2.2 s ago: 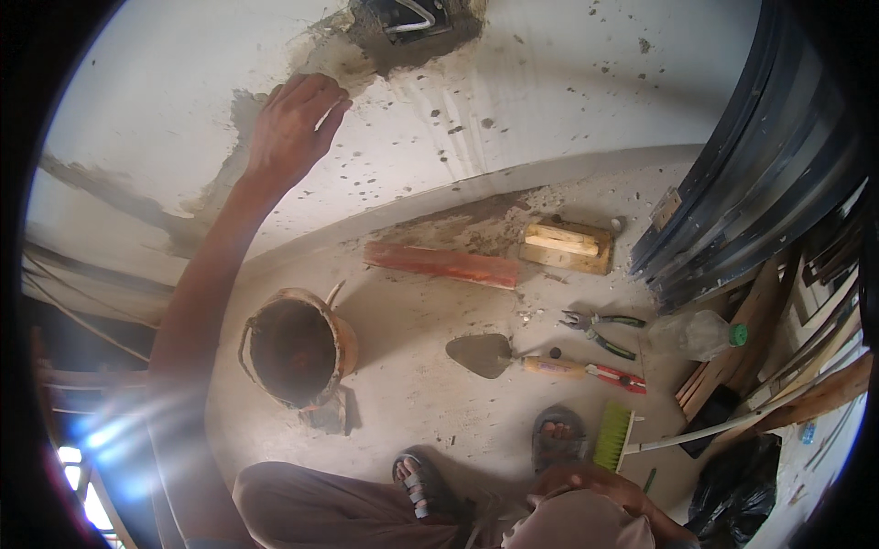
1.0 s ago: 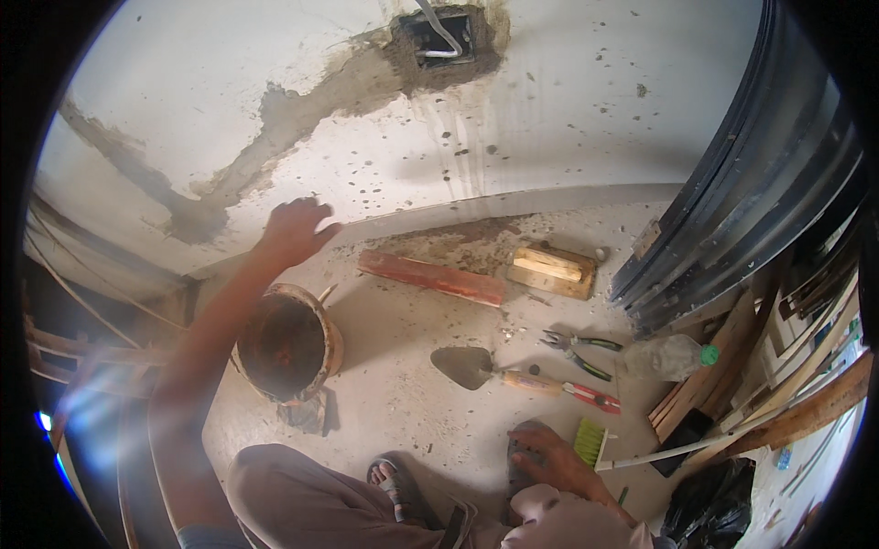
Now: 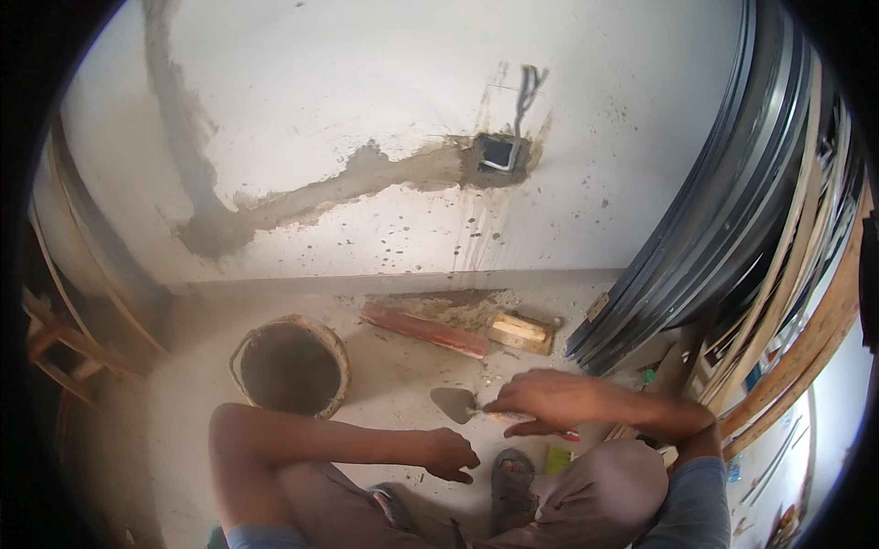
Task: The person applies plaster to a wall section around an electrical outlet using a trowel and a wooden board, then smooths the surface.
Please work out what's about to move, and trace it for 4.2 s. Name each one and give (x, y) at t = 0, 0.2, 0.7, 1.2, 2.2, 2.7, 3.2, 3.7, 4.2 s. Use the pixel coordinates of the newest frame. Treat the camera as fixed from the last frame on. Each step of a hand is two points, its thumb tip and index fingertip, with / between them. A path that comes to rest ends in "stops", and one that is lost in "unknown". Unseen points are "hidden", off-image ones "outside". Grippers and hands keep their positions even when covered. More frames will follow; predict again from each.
wooden plastering float: (522, 332) (522, 332) (522, 332) (522, 332) (522, 332) (522, 332) (522, 332) (522, 338) (499, 333)
left hand: (473, 480)/(470, 465) (481, 502)/(484, 486) (470, 505)/(474, 487) (481, 496)/(442, 493) (455, 499)/(470, 484) (455, 513)/(417, 508) (433, 513)/(432, 505) (442, 500)/(448, 488) (241, 308)/(242, 301)
right hand: (513, 435)/(493, 411) (493, 415)/(522, 391) (452, 395)/(411, 370) (498, 415)/(443, 410) (489, 409)/(477, 399) (489, 392)/(502, 380) (521, 358)/(494, 345) (524, 341)/(513, 329) (518, 420)/(525, 404)

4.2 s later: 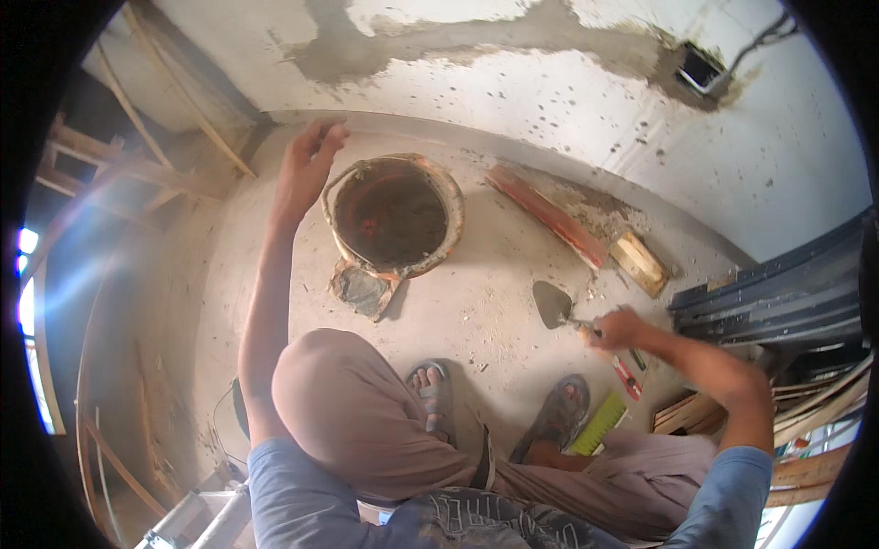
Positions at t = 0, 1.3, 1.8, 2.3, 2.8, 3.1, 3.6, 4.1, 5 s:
pointed steel trowel with wooden handle: (559, 309) (468, 267) (464, 246) (471, 261) (488, 146) (478, 71) (466, 163) (473, 177) (396, 238)
wooden plastering float: (639, 262) (639, 262) (639, 262) (639, 262) (636, 260) (634, 260) (633, 259) (602, 280) (546, 276)
orange mortar bucket: (394, 217) (449, 253) (441, 237) (443, 237) (388, 214) stops
left hand: (343, 133)/(345, 127) (437, 195)/(443, 196) (409, 173)/(418, 175) (424, 181)/(431, 180) (318, 155)/(317, 152) (534, 274)/(533, 261) (642, 270)/(647, 259) (574, 250)/(580, 245) (529, 261)/(529, 259)
right hand: (591, 345)/(604, 331) (491, 291)/(491, 287) (478, 238)/(468, 268) (480, 253)/(494, 280) (539, 200)/(544, 169) (535, 139)/(539, 107) (543, 226)/(549, 195) (521, 203)/(523, 179) (443, 228)/(449, 215)

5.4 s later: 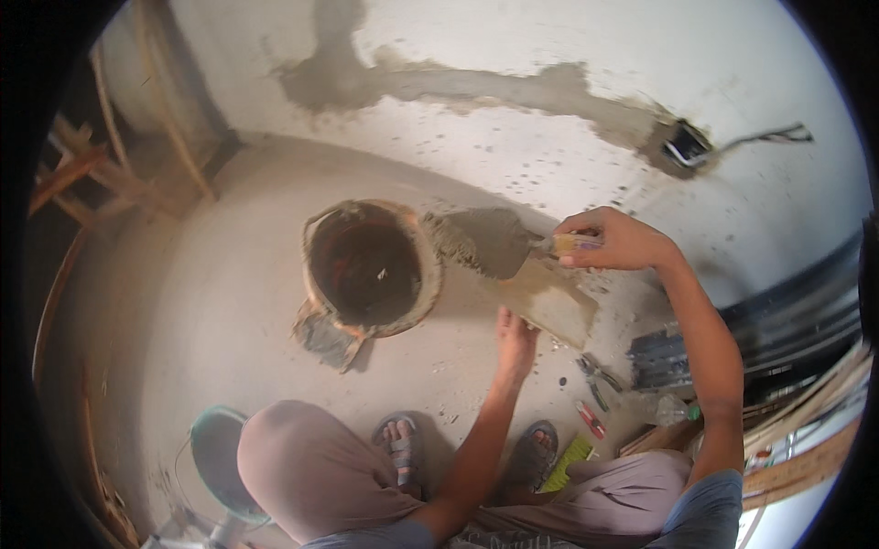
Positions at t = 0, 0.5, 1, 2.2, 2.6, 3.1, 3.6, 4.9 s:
pointed steel trowel with wooden handle: (500, 242) (704, 227) (708, 265) (797, 154) (645, 311) (619, 300) (637, 290) (622, 311)
wooden plastering float: (545, 299) (562, 272) (562, 274) (569, 277) (543, 271) (514, 263) (532, 266) (552, 235)
grey electrical cable: (749, 139) (749, 139) (749, 139) (694, 215) (666, 198) (644, 196) (642, 193) (683, 208)
left hand: (519, 305)/(518, 291) (519, 285)/(514, 265) (500, 285)/(487, 254) (502, 283)/(493, 255) (485, 281)/(474, 253) (460, 271)/(445, 245) (468, 273)/(457, 243) (502, 224)/(505, 214)
right hand: (568, 264)/(561, 244) (704, 287)/(710, 254) (679, 310)/(686, 290) (720, 216)/(718, 191) (640, 296)/(645, 276) (636, 282)/(630, 275) (625, 280)/(624, 270) (594, 329)/(592, 344)

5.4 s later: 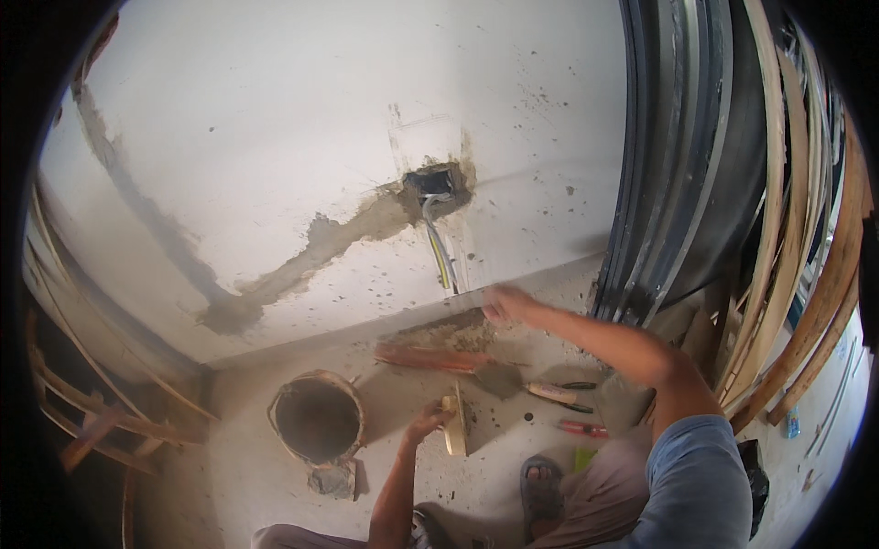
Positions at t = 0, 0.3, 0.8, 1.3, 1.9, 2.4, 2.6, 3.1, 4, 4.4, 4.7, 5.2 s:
pointed steel trowel with wooden handle: (510, 383) (510, 383) (510, 383) (510, 383) (510, 383) (510, 383) (510, 383) (506, 378) (537, 378) (543, 379) (549, 388) (553, 380)
wooden plastering float: (455, 419) (446, 419) (446, 419) (446, 419) (446, 419) (446, 419) (446, 419) (446, 419) (449, 428) (446, 431) (445, 432) (428, 249)
grey electrical cable: (437, 244) (429, 242) (459, 266) (444, 199) (450, 204) (456, 266) stops
left hand: (451, 411)/(449, 405) (406, 317)/(398, 316) (430, 199)/(433, 193) (436, 193)/(433, 186) (427, 191)/(426, 187) (425, 206)/(422, 191) (400, 289)/(398, 283) (424, 410)/(428, 410) (432, 424)/(437, 402) (433, 432)/(437, 406) (430, 437)/(433, 407) (405, 277)/(388, 246)
right hand: (485, 298)/(486, 311) (451, 180)/(436, 211) (442, 201)/(436, 203) (442, 182)/(448, 179) (445, 223)/(449, 216) (440, 233)/(448, 224) (493, 220)/(497, 212) (547, 394)/(549, 377) (557, 413)/(564, 400) (559, 418)/(567, 406) (563, 429)/(571, 417) (565, 426)/(575, 414)

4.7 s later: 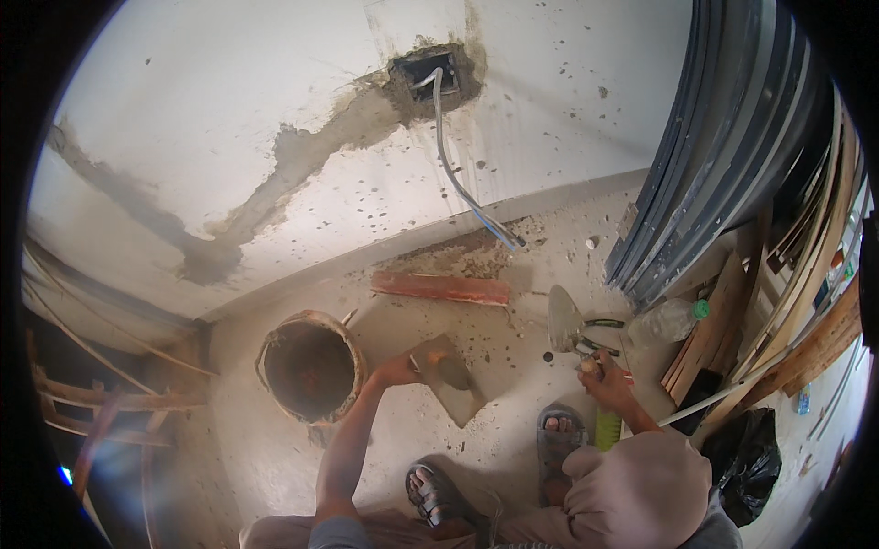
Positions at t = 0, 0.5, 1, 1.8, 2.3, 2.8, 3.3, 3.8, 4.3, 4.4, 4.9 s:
pointed steel trowel with wooden handle: (567, 327) (573, 319) (586, 351) (431, 250) (407, 216) (412, 218) (510, 69) (471, 27) outside (433, 32) outside
wooden plastering float: (448, 380) (415, 152) (429, 80) (420, 82) (421, 82) (414, 75) (389, 78) (410, 82) (411, 83) (399, 92) (411, 83)
grey electrical cable: (450, 176) (450, 176) (450, 176) (447, 163) (445, 145) (445, 145) (455, 177) stops
left hand: (433, 382)/(434, 346) (390, 194)/(368, 158) (420, 123)/(402, 98) (403, 135)/(390, 108) (403, 136)/(399, 118) (402, 125)/(388, 104) (409, 120)/(390, 99) (427, 114)/(403, 95) (434, 112)/(401, 93) (427, 114)/(394, 94) (427, 107)/(393, 90)
right hand: (581, 375)/(590, 361) (584, 372)/(595, 358) (598, 418)/(612, 400) (486, 229)/(461, 206) (467, 202)/(443, 172) (467, 200)/(444, 174) (565, 141)/(578, 107) (553, 48)/(553, 26) (588, 30)/(586, 8) (537, 44)/(541, 21) (590, 21)/(596, 3)

